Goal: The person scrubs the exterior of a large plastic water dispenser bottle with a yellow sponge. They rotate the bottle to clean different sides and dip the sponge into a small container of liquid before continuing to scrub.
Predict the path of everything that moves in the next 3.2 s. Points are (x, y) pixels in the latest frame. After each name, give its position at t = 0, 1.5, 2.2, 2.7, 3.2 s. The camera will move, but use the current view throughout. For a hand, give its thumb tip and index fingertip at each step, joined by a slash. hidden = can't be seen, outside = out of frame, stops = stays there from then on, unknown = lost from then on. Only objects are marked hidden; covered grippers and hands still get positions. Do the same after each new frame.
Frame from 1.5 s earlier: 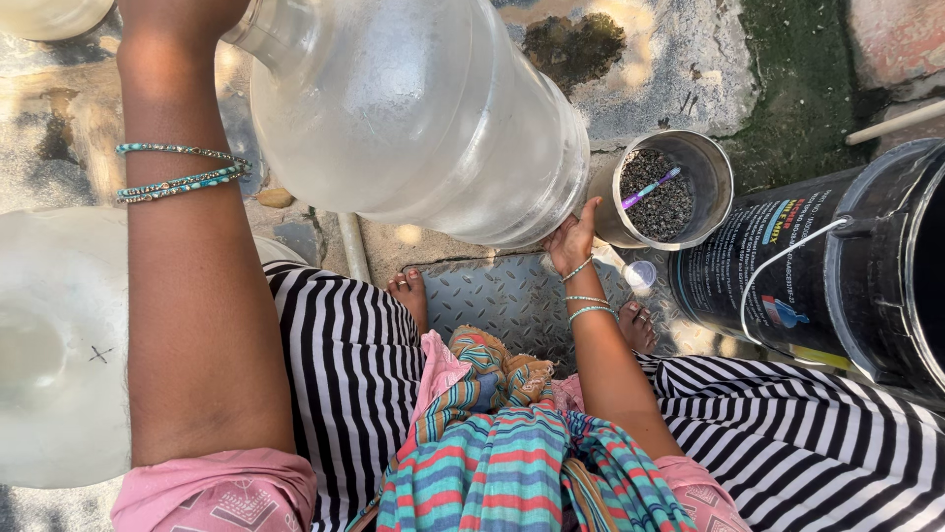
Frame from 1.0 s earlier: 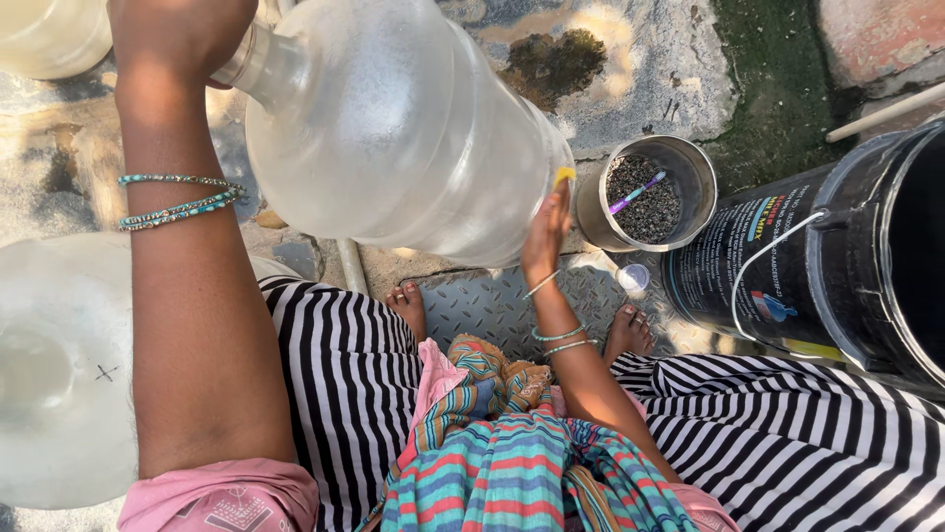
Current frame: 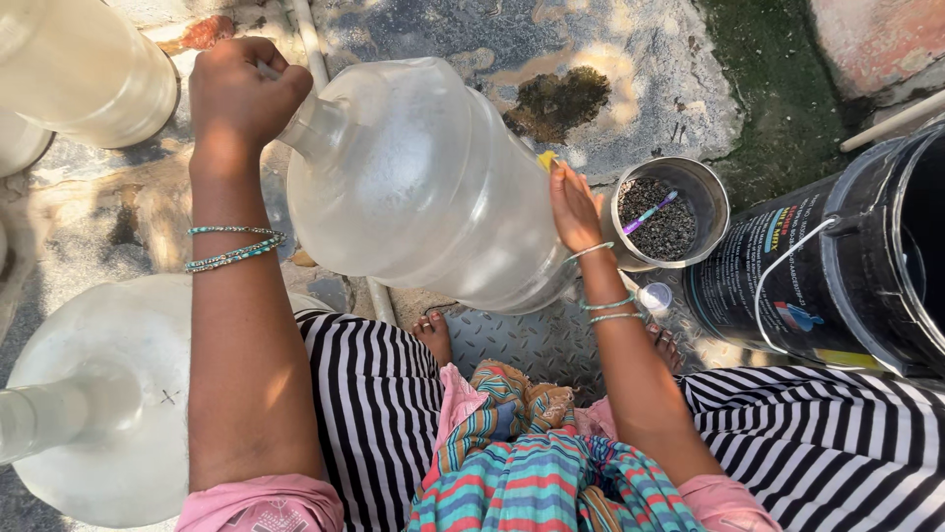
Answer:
large clear plastic water bottle: (424, 180) (420, 183) (426, 179) (421, 184) (422, 199)
yellow sponge: (548, 160) (460, 75) (496, 116) (454, 72) (424, 82)
left hand: (294, 79)/(281, 79) (323, 50)/(343, 52) (320, 44)/(336, 54) (332, 46)/(339, 26) (390, 79)/(381, 77)
right hand: (557, 167)/(552, 153) (475, 127)/(474, 72) (475, 178)/(508, 117) (447, 114)/(458, 70) (407, 144)/(423, 87)

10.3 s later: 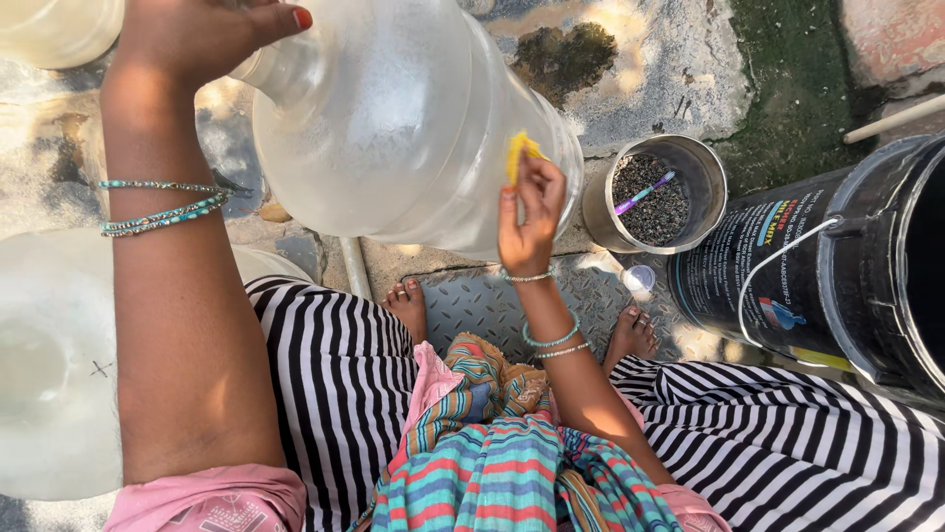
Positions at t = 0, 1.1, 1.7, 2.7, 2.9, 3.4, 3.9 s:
large clear plastic water bottle: (409, 121) (404, 121) (396, 127) (429, 121) (416, 113) (384, 114) (428, 110)
yellow sponge: (521, 154) (489, 163) (511, 198) (594, 205) (899, 118) (926, 325) hidden
left hand: (300, 16)/(279, 3) (302, 17)/(283, 3) (312, 18)/(290, 19) (335, 13)/outside (312, 5)/(291, 0) (291, 32)/(280, 49) outside
right hand: (513, 190)/(527, 154) (461, 241)/(501, 169) (497, 203)/(529, 166) (617, 204)/(615, 181) (934, 106)/(926, 112) (874, 304)/(883, 318) (858, 297)/(850, 266)

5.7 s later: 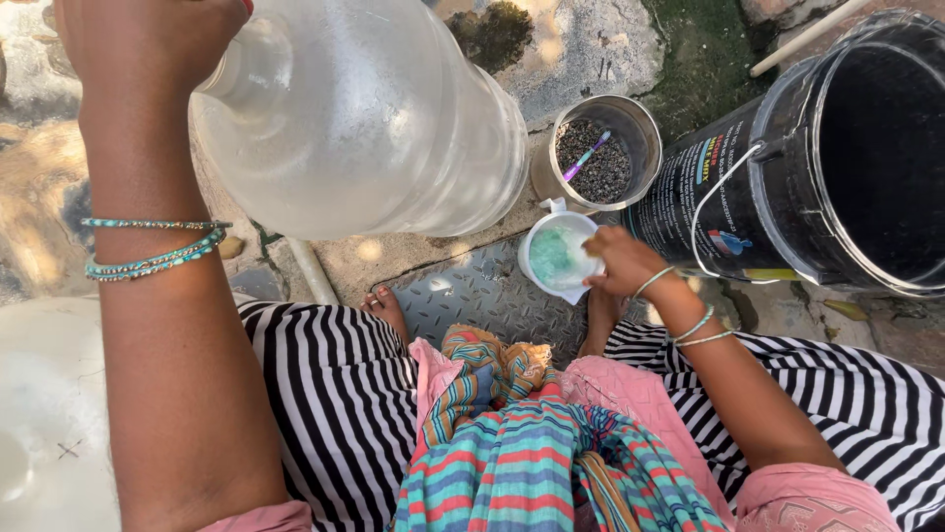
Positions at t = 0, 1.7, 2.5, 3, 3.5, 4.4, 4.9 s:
large clear plastic water bottle: (354, 118) (368, 78) (363, 108) (367, 103) (371, 101) (365, 106) (371, 85)
yellow sponge: hidden hidden (629, 125) (596, 153) (642, 123) (477, 103) (444, 115)
white plastic measuring jug: (561, 254) (567, 234) (597, 170) (617, 170) stops
left hand: (216, 1)/outside outside (243, 13)/(229, 23) (261, 13)/(240, 17) (264, 16)/(244, 15) (272, 14)/(243, 15) (238, 11)/(211, 14)
right hand: (588, 282)/(591, 251) (579, 208)/(596, 192) (618, 149)/(619, 135) (605, 150)/(608, 133) (643, 140)/(649, 112) (492, 143)/(485, 105) (453, 212)/(462, 132)

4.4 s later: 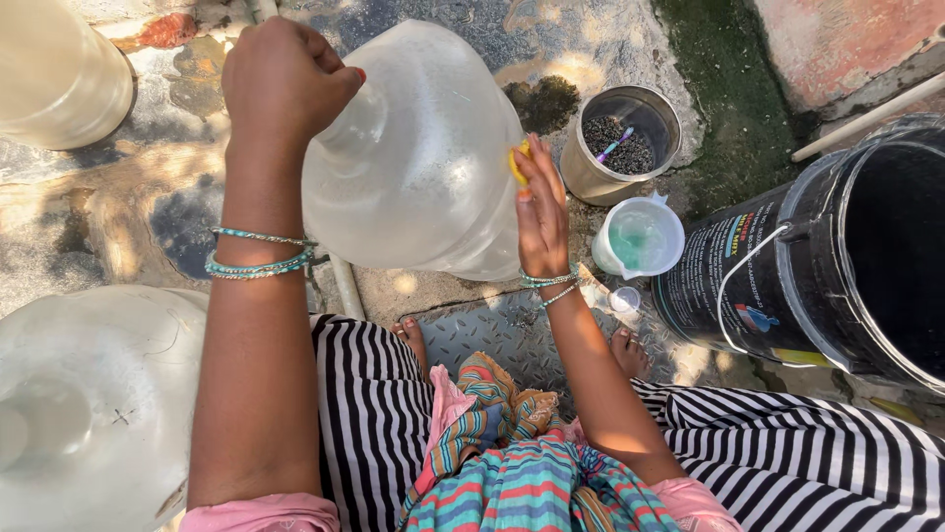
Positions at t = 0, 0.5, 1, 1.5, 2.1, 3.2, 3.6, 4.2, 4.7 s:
large clear plastic water bottle: (421, 155) (428, 138) (439, 133) (453, 137) (440, 144) (421, 167) (426, 163) (437, 150) (437, 151)
yellow sponge: (520, 163) (489, 171) (544, 176) (580, 179) (575, 190) (580, 205) (579, 216) (564, 191) (550, 187)
left hand: (356, 75)/(333, 74) (329, 69)/(307, 70) (339, 75)/(329, 56) (360, 85)/(347, 36) (346, 89)/(334, 49) (310, 97)/(292, 93) (309, 91)/(293, 85) (332, 78)/(316, 55) (339, 75)/(320, 56)
right hand: (529, 199)/(527, 165) (486, 257)/(502, 186) (593, 207)/(554, 201) (592, 178)/(574, 177) (537, 214)/(567, 175) (605, 218)/(574, 204) (608, 231)/(574, 217) (565, 205)/(568, 188) (633, 240)/(639, 239)

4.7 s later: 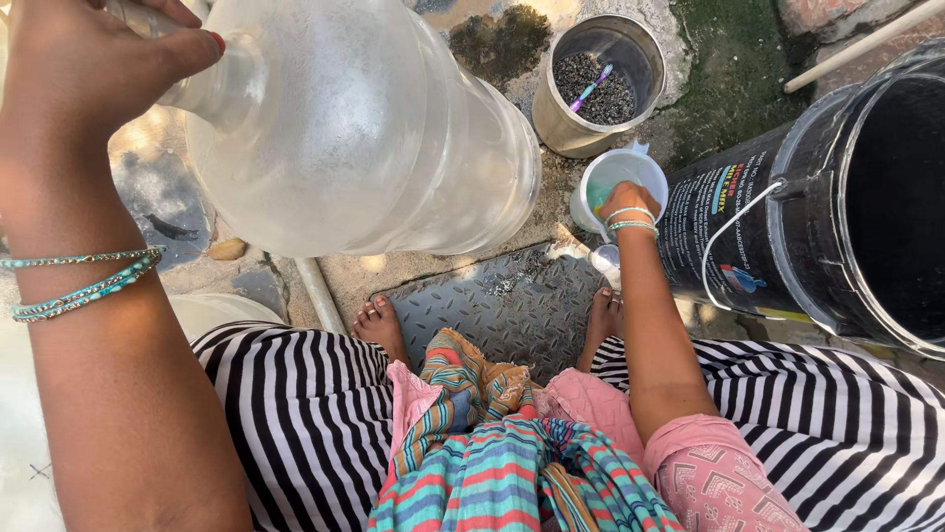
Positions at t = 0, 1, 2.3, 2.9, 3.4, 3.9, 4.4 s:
large clear plastic water bottle: (354, 130) (352, 119) (330, 141) (336, 157) (337, 139) (373, 158) (354, 146)
yellow sponge: (504, 156) (448, 154) (394, 81) (337, 26) (359, 199) (341, 214) (372, 238)
left hand: (209, 44)/(178, 21) (209, 50)/(178, 29) (259, 64)/(228, 45) (291, 53)/(282, 59) (312, 58)/(299, 65) (274, 30)/(263, 40) (249, 16)/(237, 23)
right hand: (607, 200)/(614, 198) (438, 244)/(447, 155) (405, 135)/(391, 44) (340, 74)/(331, 8) (332, 285)/(329, 204) (334, 335)/(317, 240) (334, 324)/(352, 236)

